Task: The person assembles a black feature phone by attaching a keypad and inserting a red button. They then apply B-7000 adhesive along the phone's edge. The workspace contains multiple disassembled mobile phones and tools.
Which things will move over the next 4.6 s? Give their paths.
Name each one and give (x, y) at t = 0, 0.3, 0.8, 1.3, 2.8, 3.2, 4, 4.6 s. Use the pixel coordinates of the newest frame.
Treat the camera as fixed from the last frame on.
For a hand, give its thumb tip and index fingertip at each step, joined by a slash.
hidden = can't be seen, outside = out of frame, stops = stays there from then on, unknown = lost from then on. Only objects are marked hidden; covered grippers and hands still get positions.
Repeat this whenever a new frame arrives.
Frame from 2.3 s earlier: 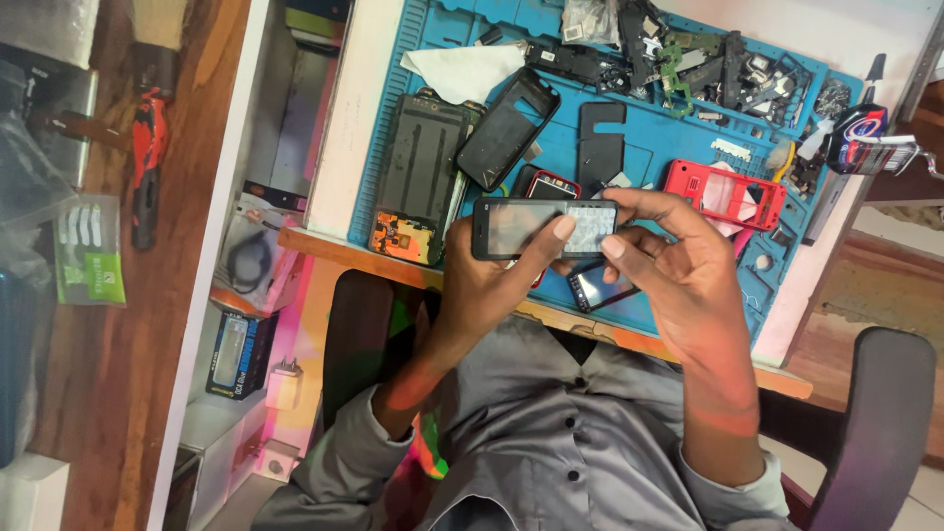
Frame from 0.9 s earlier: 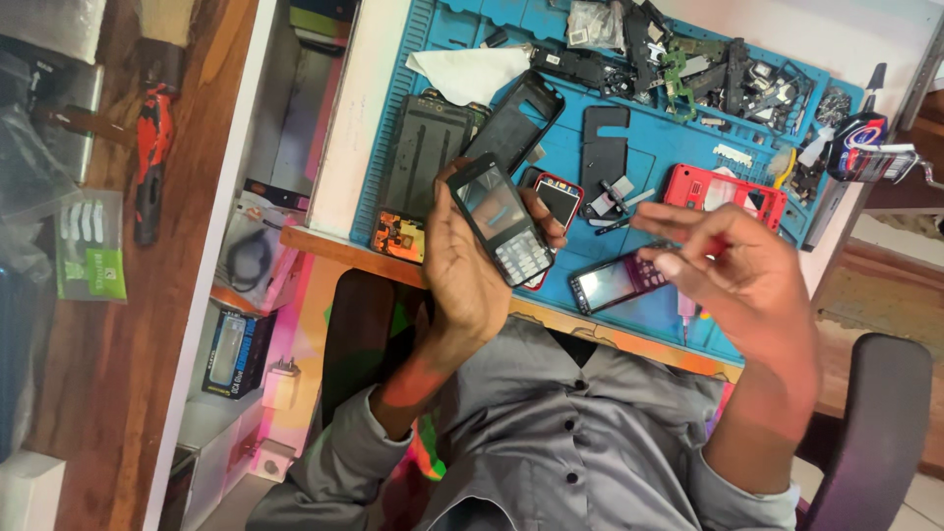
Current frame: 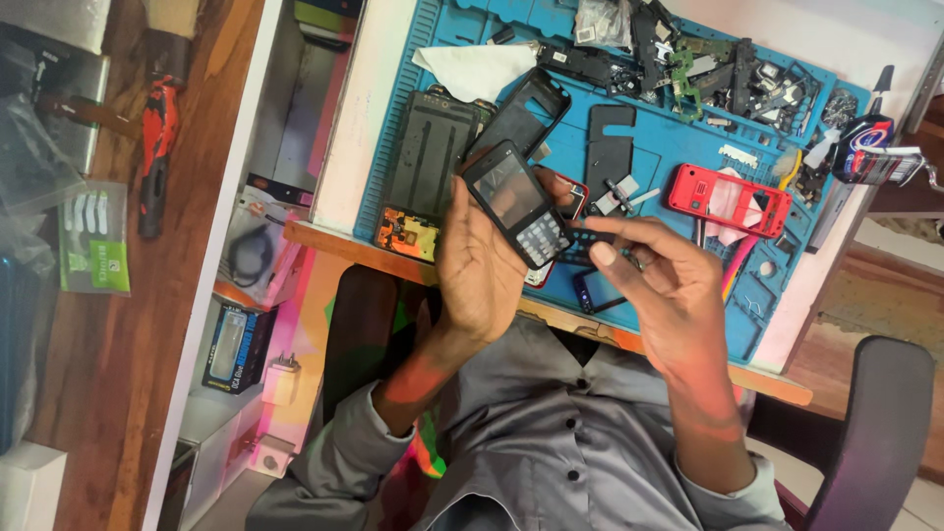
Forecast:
black phone front housing: (516, 205) (516, 205) (519, 203) (523, 203) (521, 199) (517, 199) (523, 200) (539, 202)
black keypad grid: (587, 243) (572, 244) (560, 237) (554, 239) (550, 238) (589, 244) (551, 234) (557, 236)
left hand: (449, 181)/(532, 163) (450, 180)/(534, 162) (451, 181)/(541, 164) (454, 183)/(542, 166) (448, 182)/(535, 161) (446, 179)/(525, 152) (451, 179)/(530, 154) (476, 185)/(535, 155)
right hand: (596, 257)/(595, 223) (586, 257)/(590, 223) (569, 251)/(583, 219) (565, 250)/(580, 221) (554, 279)/(547, 258) (590, 252)/(611, 240) (578, 244)/(584, 222) (577, 240)/(582, 214)

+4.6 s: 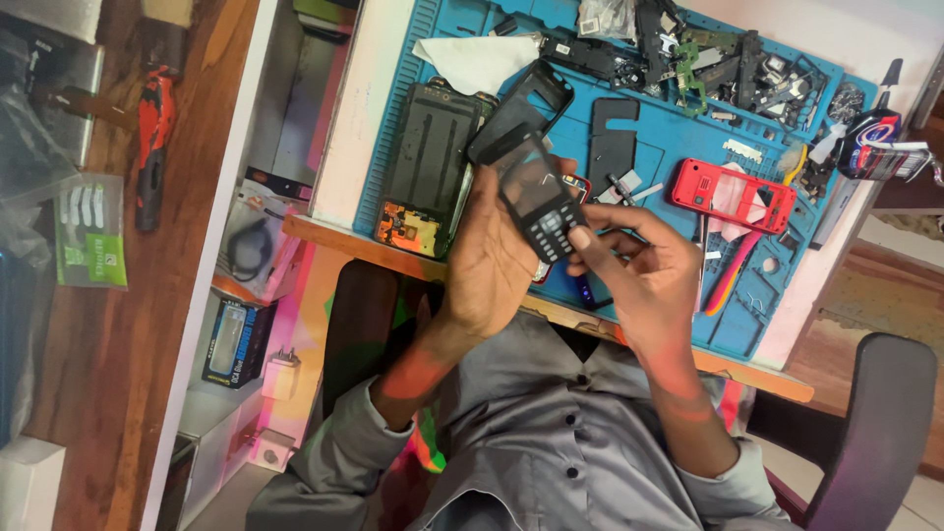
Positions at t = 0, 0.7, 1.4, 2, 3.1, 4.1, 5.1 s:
black phone front housing: (540, 199) (599, 179) (605, 189) (523, 141) (559, 162) (581, 170) (556, 165)
black keypad grid: (558, 233) (598, 239) (599, 247) (537, 191) (567, 212) (585, 219) (567, 218)
black navigation key panel: hidden hidden hidden hidden hidden (616, 211) (600, 187)
red square button: (611, 196) (611, 196) (611, 196) (611, 196) (612, 203) hidden (611, 142)
left hand: (476, 182)/(536, 151) (573, 231)/(598, 188) (591, 251)/(602, 197) (547, 200)/(537, 158) (572, 230)/(548, 170) (586, 235)/(576, 184) (573, 230)/(582, 197)
right hand: (578, 237)/(583, 211) (626, 243)/(631, 209) (630, 241)/(629, 221) (702, 186)/(705, 173) (631, 199)/(652, 190) (654, 218)/(648, 202) (628, 206)/(623, 193)

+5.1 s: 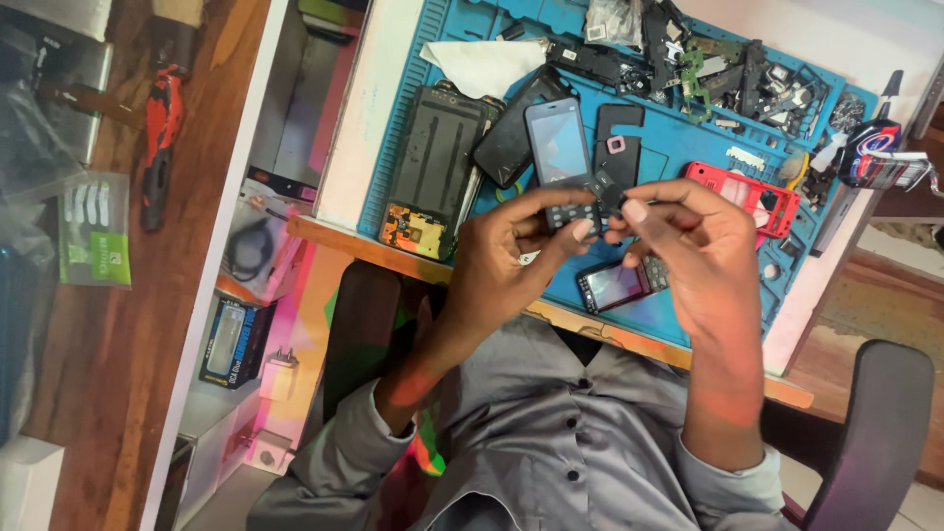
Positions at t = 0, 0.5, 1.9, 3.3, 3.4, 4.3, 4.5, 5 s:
black phone front housing: (563, 168) (557, 165) (580, 171) (568, 167) (569, 167) (587, 167) stops
black navigation key panel: (606, 190) (589, 207) (597, 218) (599, 227) (599, 227) (600, 207) (593, 207) (589, 205)
red square button: (615, 145) (615, 145) (615, 212) (600, 227) (599, 226) (600, 207) (594, 207) (589, 205)
left hand: (580, 233)/(589, 200) (571, 222)/(570, 212) (588, 225)/(583, 219) (580, 226)/(584, 223) (580, 226)/(584, 223) (587, 229)/(540, 133) stops
right hand: (633, 209)/(628, 197) (628, 217)/(625, 215) (630, 218)/(624, 194) (615, 233)/(610, 196) (613, 234)/(614, 193) (610, 221)/(621, 180) (605, 221)/(618, 178) (600, 226)/(621, 183)

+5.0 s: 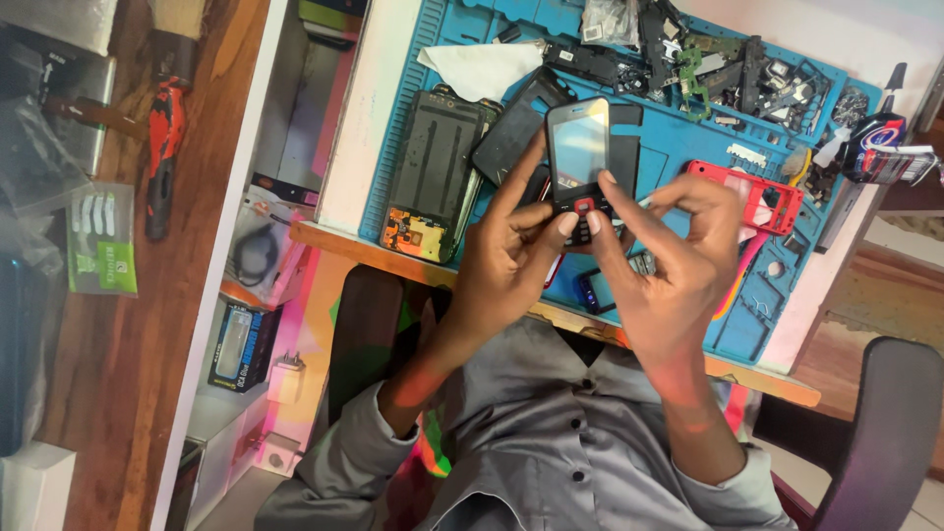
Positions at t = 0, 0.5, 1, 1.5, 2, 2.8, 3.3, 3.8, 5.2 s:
black phone front housing: (581, 171) (583, 177) (583, 178) (588, 182) (592, 185) (603, 184) (608, 196) (605, 180) (603, 185)
black navigation key panel: (584, 204) (584, 211) (585, 211) (589, 217) (590, 217) (601, 218) (605, 229) (602, 216) (604, 220)
red square button: (584, 204) (583, 211) (583, 211) (589, 217) (590, 217) (601, 218) (605, 229) (602, 216) (604, 220)
left hand: (570, 223)/(535, 134) (567, 224)/(541, 139) (570, 225)/(544, 142) (574, 222)/(560, 152) (568, 214)/(569, 164) (575, 227)/(571, 162) (578, 235)/(568, 166) (576, 217)/(577, 185) (576, 228)/(576, 192)
right hand: (596, 225)/(616, 181) (593, 225)/(605, 187) (595, 231)/(604, 206) (617, 222)/(616, 191) (614, 220)/(619, 197) (629, 226)/(634, 197) (628, 226)/(633, 206) (633, 223)/(633, 200) (629, 222)/(628, 193)

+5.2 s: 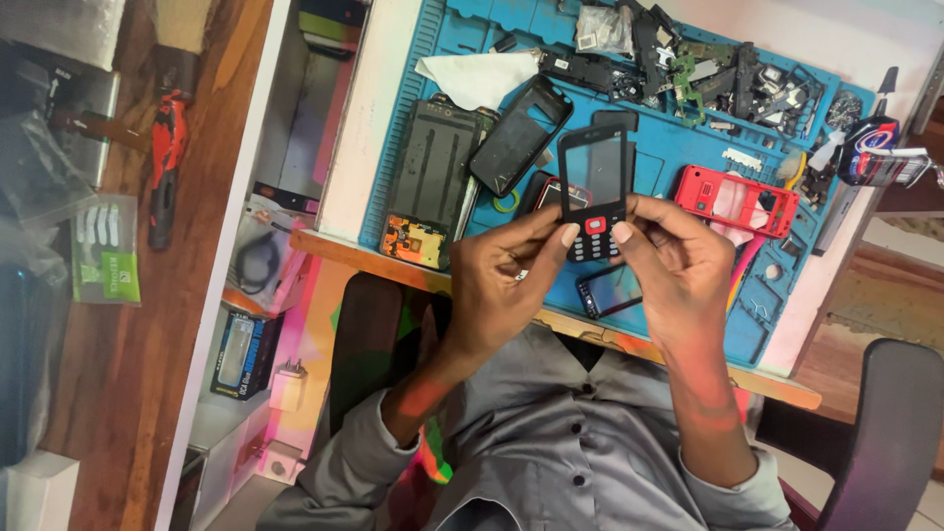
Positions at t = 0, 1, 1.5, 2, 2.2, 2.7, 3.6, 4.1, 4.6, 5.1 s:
black phone front housing: (593, 192) (594, 196) (590, 196) (572, 178) (546, 170) (546, 169) (549, 170) (551, 171) (553, 173) (559, 175)
black keypad grid: (594, 246) (586, 249) (584, 251) (581, 234) (562, 223) (559, 224) (560, 226) stops
black navigation key panel: (594, 226) (590, 230) (586, 230) (577, 210) (555, 200) (553, 199) (557, 201) (555, 203) (558, 204) (563, 207)
red square button: (594, 226) (590, 230) (586, 230) (577, 210) (555, 200) (553, 199) (557, 201) (555, 203) (558, 204) (563, 207)
left hand: (567, 234)/(567, 199) (563, 240)/(567, 207) (563, 240)/(559, 208) (558, 221)/(552, 199) (539, 208)/(535, 191) (537, 200)/(534, 185) (539, 203)/(537, 187) (539, 203)/(539, 190) (541, 205)/(541, 192) (546, 208)/(544, 197)
right hand: (620, 228)/(618, 199) (602, 237)/(606, 221) (603, 233)/(597, 221) (649, 213)/(649, 185) (627, 249)/(636, 230) (609, 257)/(616, 239) (640, 257)/(629, 248) (644, 242)/(646, 220) (665, 209)/(652, 194) (629, 229)/(631, 197)

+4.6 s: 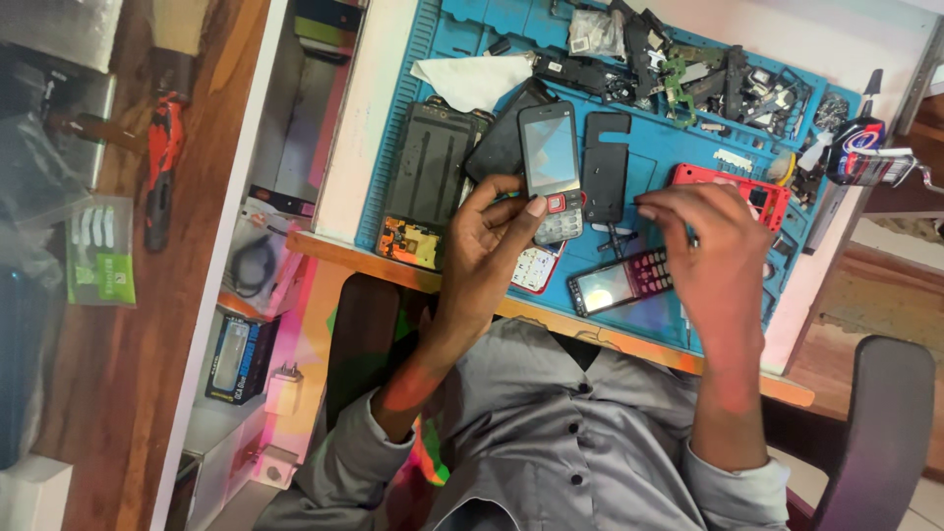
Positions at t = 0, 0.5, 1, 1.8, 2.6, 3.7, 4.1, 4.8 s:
black keypad grid: (559, 227) (564, 229) (561, 228) (561, 231) (561, 230) (573, 226) (574, 221) (581, 232)
black navigation key panel: (556, 204) (561, 207) (559, 206) (558, 206) (558, 205) (565, 204) (568, 202) (575, 212)
red square button: (556, 204) (561, 207) (559, 206) (558, 206) (558, 205) (565, 204) (568, 202) (575, 212)
thin black plastic strip: hidden hidden hidden hidden (613, 237) (596, 233) (576, 236) hidden
left hand: (540, 205)/(540, 192) (545, 208)/(542, 197) (543, 210)/(539, 196) (543, 209)/(540, 198) (543, 208)/(540, 194) (550, 212)/(542, 198) (551, 216)/(544, 197) (560, 226)/(550, 194)
right hand: (662, 208)/(649, 194) (627, 228)/(628, 197) (667, 211)/(673, 187) (624, 257)/(630, 237) (639, 252)/(641, 224) (598, 243)/(605, 216) (594, 237)/(604, 218) (605, 250)/(595, 226)

